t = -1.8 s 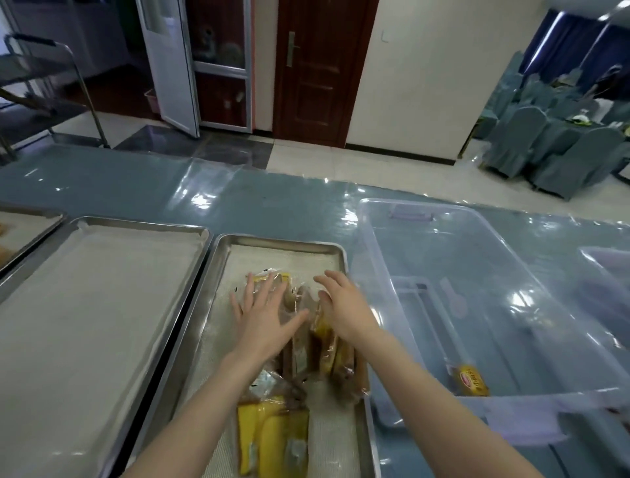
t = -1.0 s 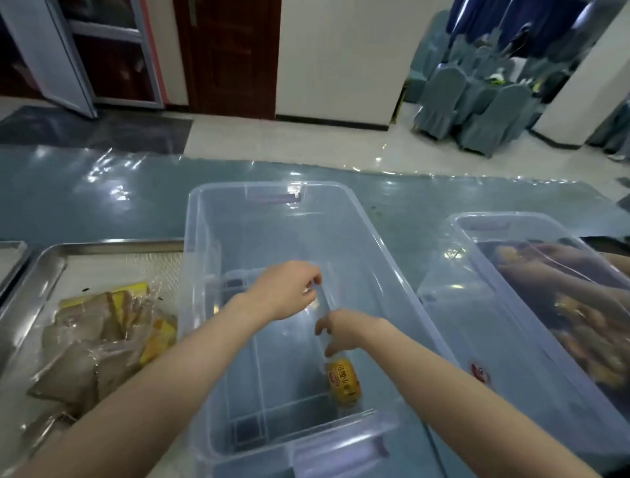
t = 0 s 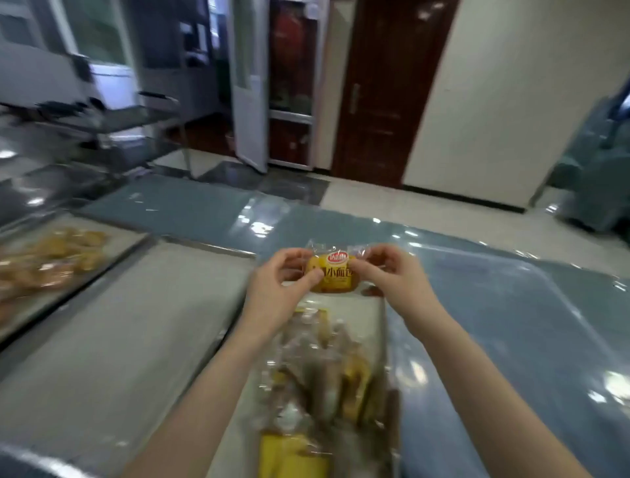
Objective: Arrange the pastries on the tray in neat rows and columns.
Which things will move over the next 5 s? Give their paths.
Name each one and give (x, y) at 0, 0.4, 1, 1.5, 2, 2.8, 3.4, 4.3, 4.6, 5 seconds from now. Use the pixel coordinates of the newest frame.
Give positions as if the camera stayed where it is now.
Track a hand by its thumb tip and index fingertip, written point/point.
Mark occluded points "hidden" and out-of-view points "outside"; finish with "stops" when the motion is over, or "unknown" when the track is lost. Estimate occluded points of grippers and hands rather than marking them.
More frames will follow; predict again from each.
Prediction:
yellow wrapped bun: (333, 272) (7, 312) outside outside stops
yellow wrapped bun: hidden hidden (50, 230) (50, 230) (50, 227) (70, 230) stops
yellow wrapped bun: hidden hidden (85, 236) (85, 236) (78, 232) (84, 225) (84, 225) (82, 228) (79, 222) (76, 223)
left hand: (320, 275)/(313, 256) outside outside outside (26, 225)/(37, 216) (48, 226)/(58, 214) (49, 231)/(58, 210) (71, 232)/(79, 225) (66, 229)/(76, 216) (68, 222)/(80, 211)
right hand: (351, 263)/(360, 263) (33, 288)/(41, 285) outside (18, 262)/(17, 266) (61, 220)/(71, 216) (55, 228)/(70, 218) (58, 223)/(68, 217) (76, 234)/(95, 225) (76, 223)/(98, 228) (83, 222)/(99, 219)

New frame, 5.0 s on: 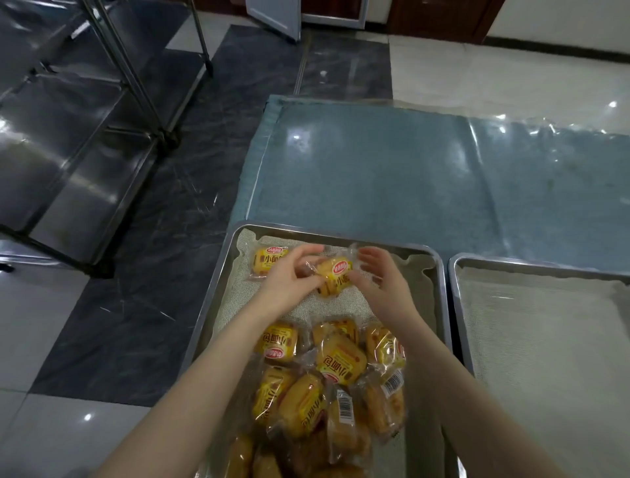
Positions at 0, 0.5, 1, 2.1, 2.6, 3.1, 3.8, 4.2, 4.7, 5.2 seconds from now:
yellow wrapped bun: (334, 274) (326, 272) (323, 265) stops
yellow wrapped bun: (384, 345) (384, 345) (384, 345) (383, 284) stops
yellow wrapped bun: (335, 330) (335, 330) (335, 330) (335, 330) (335, 330) (335, 330) (327, 338) (311, 321) (278, 299) (268, 306)
left hand: (324, 278)/(324, 245) (309, 287)/(311, 257) (334, 303)/(334, 285) (362, 284)/(361, 269) (367, 294)/(371, 274) (319, 324)/(312, 306) (301, 337)/(301, 320) (290, 347)/(286, 340) (265, 300)/(256, 270) (252, 317)/(238, 294)
right hand: (349, 271)/(358, 253) (345, 269)/(354, 259) (388, 310)/(373, 296) (406, 290)/(414, 268) (397, 297)/(401, 273) (358, 331)/(361, 300) (342, 328)/(341, 312) (315, 300)/(311, 292) (298, 289)/(308, 280) (289, 306)/(307, 280)

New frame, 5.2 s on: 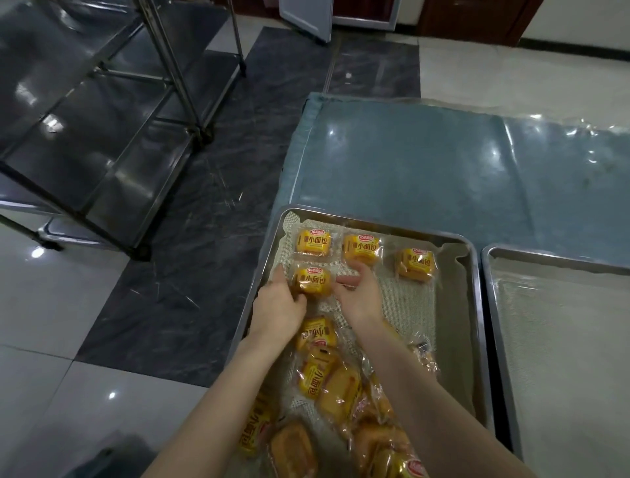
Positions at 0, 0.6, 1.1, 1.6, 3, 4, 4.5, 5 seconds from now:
yellow wrapped bun: (380, 338) (380, 338) (379, 335) (379, 301) (365, 287) (359, 286) stops
yellow wrapped bun: (423, 357) (423, 357) (423, 357) (423, 357) (423, 357) (423, 357) (417, 357) (421, 316)
left hand: (300, 288)/(287, 268) (305, 292)/(302, 269) (367, 330)/(372, 305) (355, 296)/(352, 281) (357, 306)/(357, 271) (335, 295)/(335, 264) (395, 334)/(396, 318) (406, 320)/(397, 295)
right hand: (333, 281)/(348, 259) (362, 288)/(356, 268) (379, 339)/(376, 294) (397, 287)/(401, 288) (378, 304)/(376, 270) (393, 298)/(383, 275) (407, 360)/(409, 316) (444, 335)/(447, 304)

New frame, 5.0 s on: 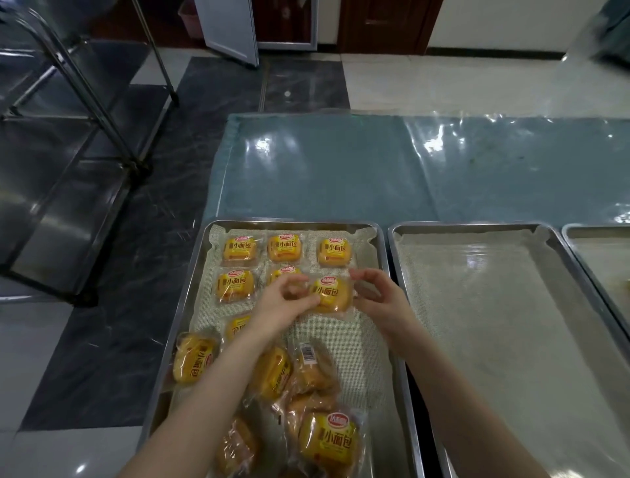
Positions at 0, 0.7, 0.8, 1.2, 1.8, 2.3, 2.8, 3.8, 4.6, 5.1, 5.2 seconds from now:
yellow wrapped bun: (331, 293) (340, 283) (340, 285) stops
yellow wrapped bun: (312, 367) (312, 367) (312, 367) (312, 367) (330, 355) (330, 333) (329, 319) (340, 328) stops
yellow wrapped bun: (239, 327) (239, 327) (239, 327) (239, 327) (239, 327) (239, 327) (239, 327) (239, 327) (251, 332) (266, 343) (267, 348)
yellow wrapped bun: (252, 367) (252, 367) (252, 367) (252, 367) (252, 367) (252, 367) (252, 367) (252, 367) (252, 367) (267, 371) (266, 372)
left hand: (318, 299)/(310, 280) (325, 290)/(328, 258) (325, 292)/(329, 260) (306, 299)/(310, 281) (302, 369)/(295, 364) (333, 364)/(315, 316) (321, 336)/(320, 297) (329, 340)/(331, 306) (250, 345)/(240, 313) (251, 362)/(252, 350) (252, 364)/(254, 354)
right hand: (350, 305)/(349, 278) (356, 286)/(358, 269) (353, 289)/(356, 271) (349, 293)/(353, 270) (325, 377)/(316, 324) (339, 359)/(340, 306) (340, 329)/(351, 296) (352, 339)/(349, 312) (257, 335)/(248, 311) (267, 355)/(266, 320) (270, 359)/(269, 330)

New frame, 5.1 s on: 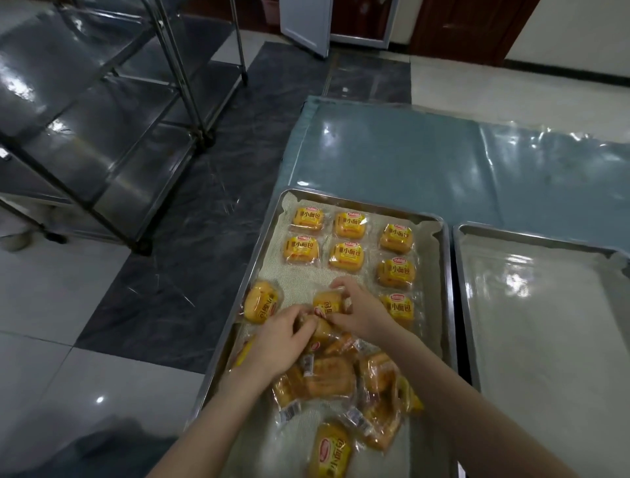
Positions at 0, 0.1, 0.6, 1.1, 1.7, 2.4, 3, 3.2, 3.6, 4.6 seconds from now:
yellow wrapped bun: (329, 304) (331, 307) (349, 336) (341, 292) stops
yellow wrapped bun: (261, 301) (261, 301) (261, 301) (261, 301) (261, 301) (261, 301) (263, 297) (274, 287) (300, 273) (297, 284)
yellow wrapped bun: (320, 332) (318, 333) (318, 368) (319, 347) stops
left hand: (318, 315)/(315, 307) (320, 317)/(317, 311) (337, 355)/(329, 332) (334, 310)/(319, 284) (324, 303)/(328, 278) (332, 303)/(333, 278) (253, 276)/(254, 274) (247, 262)/(250, 262) (272, 278)/(271, 271) (279, 302)/(287, 272)
right hand: (328, 315)/(331, 284) (331, 319)/(334, 292) (348, 342)/(364, 321) (352, 302)/(361, 301) (351, 307)/(359, 292) (358, 306)/(349, 283) (288, 306)/(289, 281) (281, 304)/(289, 279) (309, 280)/(321, 263) (297, 297)/(301, 271)

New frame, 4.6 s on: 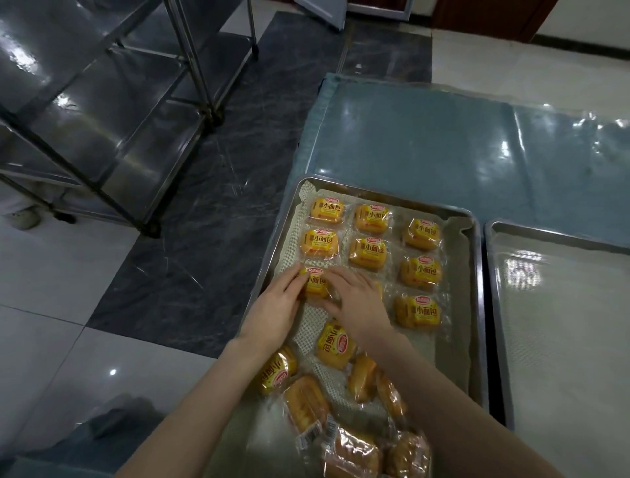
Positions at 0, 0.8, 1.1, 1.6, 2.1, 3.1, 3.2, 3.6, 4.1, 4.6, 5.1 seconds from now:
yellow wrapped bun: (277, 369) (261, 400) (258, 422) (278, 393) (289, 352) (311, 335) (310, 334) stops
yellow wrapped bun: (336, 344) (336, 344) (336, 344) (337, 357) (359, 372) (348, 408) (348, 408) (348, 408) (363, 400) (372, 366) (374, 368)
yellow wrapped bun: (362, 377) (359, 408) (350, 457) stops
yellow wrapped bun: (306, 403) (312, 427) (314, 437) (309, 424) stops
left hand: (296, 301)/(306, 269) (343, 434)/(336, 356) (335, 425)/(332, 369) (291, 409)/(279, 352) (293, 353)/(288, 319) (293, 339)/(301, 311) (292, 339)/(303, 312) (287, 346)/(297, 315) (340, 380)/(345, 356) (359, 366)/(354, 342) (345, 360)/(337, 336)
right hand: (316, 298)/(320, 269) (357, 411)/(356, 387) (353, 459)/(350, 426) (342, 395)/(348, 361) (339, 394)/(348, 376) (324, 341)/(328, 314) (320, 348)/(323, 314) (321, 347)/(321, 312) (371, 394)/(363, 367) (384, 355)/(407, 325) (384, 359)/(380, 343)

